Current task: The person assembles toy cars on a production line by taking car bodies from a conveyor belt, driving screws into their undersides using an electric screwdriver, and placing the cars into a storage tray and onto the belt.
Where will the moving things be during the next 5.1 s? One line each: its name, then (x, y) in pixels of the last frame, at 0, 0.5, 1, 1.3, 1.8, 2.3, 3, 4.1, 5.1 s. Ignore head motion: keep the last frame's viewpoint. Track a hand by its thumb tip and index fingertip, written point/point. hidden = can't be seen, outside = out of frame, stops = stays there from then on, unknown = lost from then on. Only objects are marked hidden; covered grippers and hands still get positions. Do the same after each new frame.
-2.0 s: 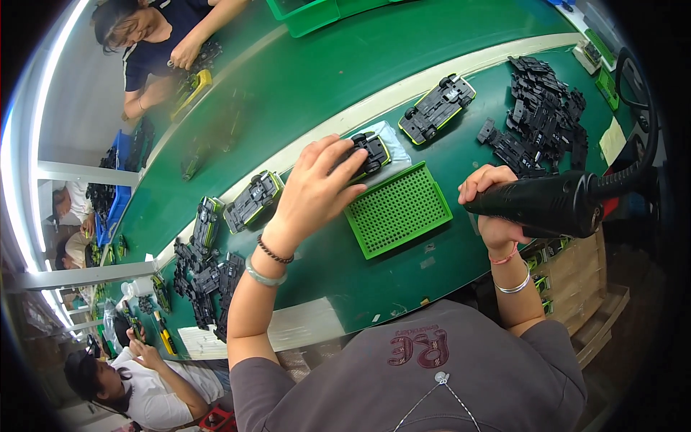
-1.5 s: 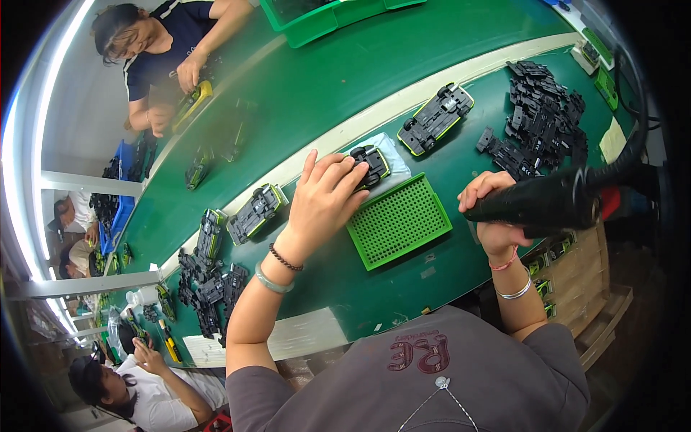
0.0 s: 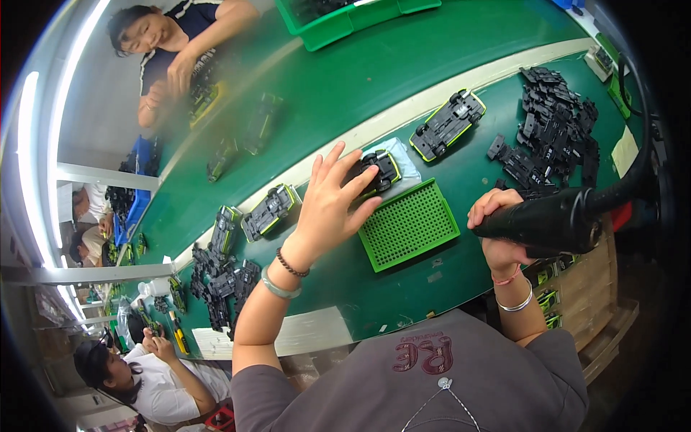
black electric screwdriver: (540, 220) (543, 217) (557, 232) (520, 227) (502, 227) (501, 226) (433, 81) (448, 145) (411, 87)
lime green toy car: (365, 177) (365, 172) (366, 169) (366, 172) (366, 172) (366, 171) (363, 175) (347, 181) hidden
left hand: (373, 200)/(372, 170) (375, 190)/(372, 162) (368, 191)/(372, 159) (362, 193)/(372, 168) (362, 193)/(372, 167) (364, 192)/(372, 167) (366, 194)/(371, 170) (367, 199)/(360, 193) unknown
right hand: (529, 276)/(487, 207) (529, 269)/(485, 205) (556, 299)/(500, 197) (534, 302)/(440, 227) (521, 295)/(436, 225) (512, 305)/(427, 222) (466, 127)/(383, 102) (535, 225)/(357, 157) (431, 127)/(376, 110)

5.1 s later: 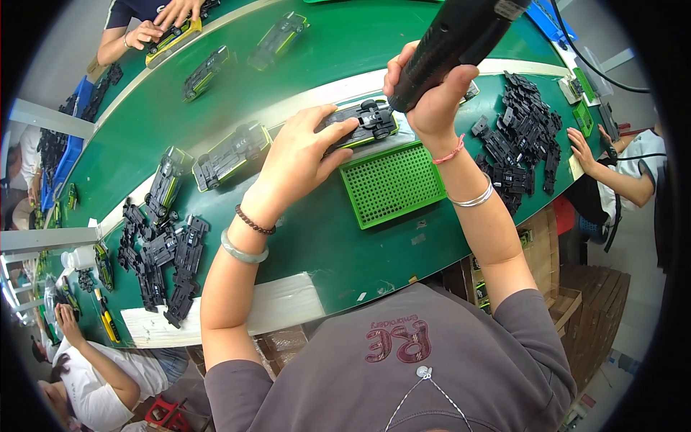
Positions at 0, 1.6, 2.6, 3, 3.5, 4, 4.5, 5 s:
black electric screwdriver: (456, 45) (497, 177) (334, 41) (306, 54) (472, 32) (514, 156) (512, 160) (518, 158)
lime green toy car: hidden (354, 125) (336, 133) (339, 133) (340, 128) (249, 62) (357, 57) (350, 59)
right hand: (479, 79)/(398, 60) (506, 241)/(421, 176) (378, 76)/(293, 88) (326, 72)/(281, 93) (512, 94)/(374, 57) (528, 195)/(470, 155) (524, 194)/(466, 161) (529, 197)/(474, 155)

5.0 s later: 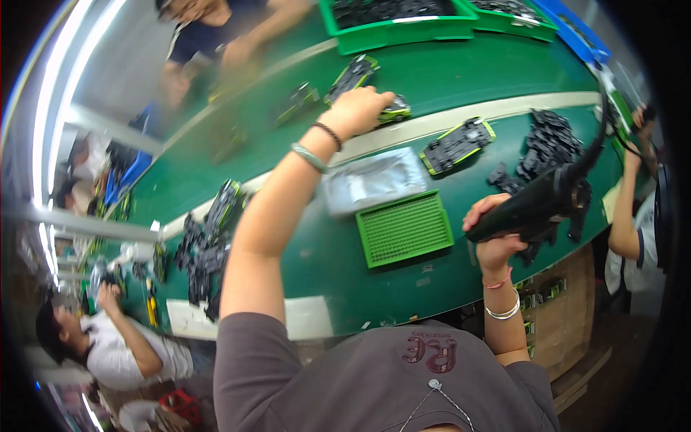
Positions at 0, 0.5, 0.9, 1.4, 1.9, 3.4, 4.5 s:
black electric screwdriver: (524, 208) (524, 201) (529, 181) (527, 199) (523, 209) (500, 241) (501, 214)
lime green toy car: (383, 111) (182, 201) (203, 354) hidden hidden hidden hidden
lime green toy car: (297, 103) (297, 103) (297, 103) (297, 103) (297, 103) (377, 176) (375, 176)
left hand: (373, 119)/(387, 105) (185, 221)/(177, 200) (211, 363)/(196, 356) (269, 359)/(264, 361) (252, 165)/(241, 154) (367, 198)/(371, 169) (365, 199)/(368, 171)
right hand: (527, 250)/(484, 206) (536, 239)/(493, 195) (549, 211)/(496, 176) (538, 234)/(492, 193) (532, 246)/(488, 205) (511, 309)/(428, 230) (530, 292)/(434, 198)

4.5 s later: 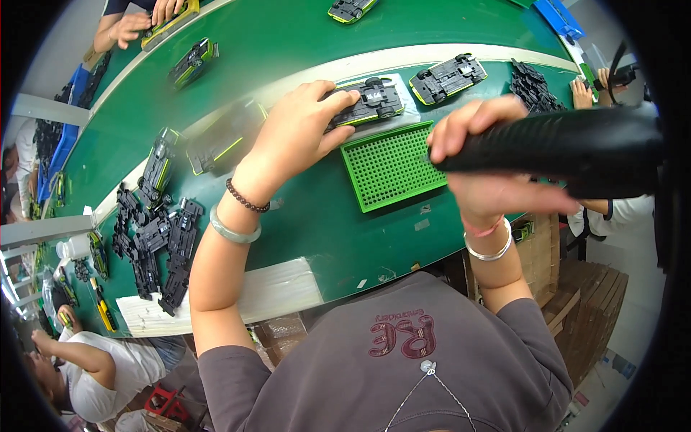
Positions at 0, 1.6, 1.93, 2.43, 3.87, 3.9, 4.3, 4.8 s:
black electric screwdriver: (551, 147) (511, 165) (503, 162) (541, 136) (574, 159) (573, 158) (573, 120) (486, 24)
left hand: (347, 130)/(353, 97) (350, 126)/(356, 95) (350, 125)/(356, 94) (349, 127)/(356, 95) (406, 163)/(405, 152) (405, 162)/(404, 152) (394, 144)/(393, 114) (346, 131)/(353, 99)
right hand: (569, 231)/(477, 121) (518, 240)/(431, 156) (496, 249)/(412, 155) (562, 224)/(456, 134) (580, 245)/(509, 119) (573, 247)/(506, 121) (576, 218)/(481, 81) (507, 51)/(421, 35)

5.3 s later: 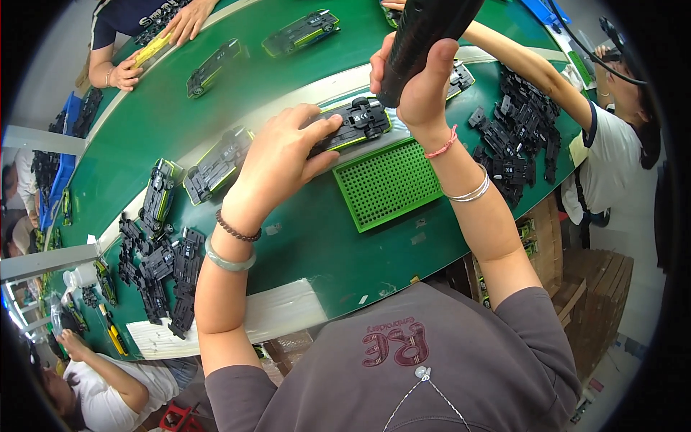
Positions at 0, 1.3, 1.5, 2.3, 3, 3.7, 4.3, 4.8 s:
black electric screwdriver: (421, 41) (510, 188) (506, 187) (365, 38) (279, 60) (538, 92) (511, 133) (513, 141)
lime green toy car: (345, 126) (349, 126) (348, 127) (330, 134) (328, 134) (334, 127) (120, 160) (206, 56)
left hand: (329, 155)/(336, 120) (330, 150)/(336, 118) (330, 150)/(336, 118) (299, 160)/(291, 121) (304, 166)/(285, 132) (307, 158)/(299, 112) (130, 157)/(120, 147) (209, 44)/(206, 34)
right hand: (454, 41)/(383, 61) (521, 252)/(439, 178) (510, 257)/(430, 177) (448, 99)/(288, 73) (293, 83)/(265, 115) (561, 166)/(463, 77) (517, 179)/(468, 132) (526, 182)/(472, 136)

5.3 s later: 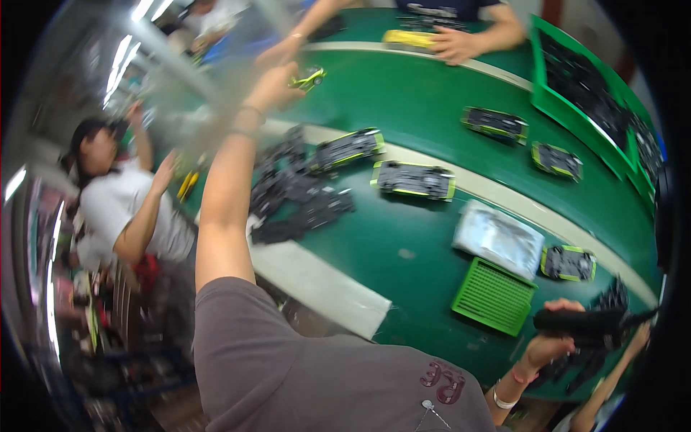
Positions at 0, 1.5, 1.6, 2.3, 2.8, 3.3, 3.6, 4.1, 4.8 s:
black electric screwdriver: (581, 325) (582, 329) (582, 328) (578, 327) (579, 329) (577, 332) (581, 331) (555, 368) (548, 351)
lime green toy car: (494, 124) (494, 124) (494, 124) (517, 135) (522, 138) (538, 171) (513, 242) stops
left hand: (300, 95)/(295, 78) (370, 201)/(372, 178) (408, 188)/(413, 165) (487, 135)/(491, 117) (505, 148)/(512, 123) (511, 176)/(523, 153) (482, 244)/(502, 228) stops
right hand: (570, 352)/(568, 302) (565, 359)/(565, 305) (565, 358)/(564, 303) (557, 362)/(553, 304) (558, 359)/(553, 305) (552, 362)/(553, 304) (555, 365)/(555, 304) (523, 416)/(528, 326) (511, 392)/(510, 306)

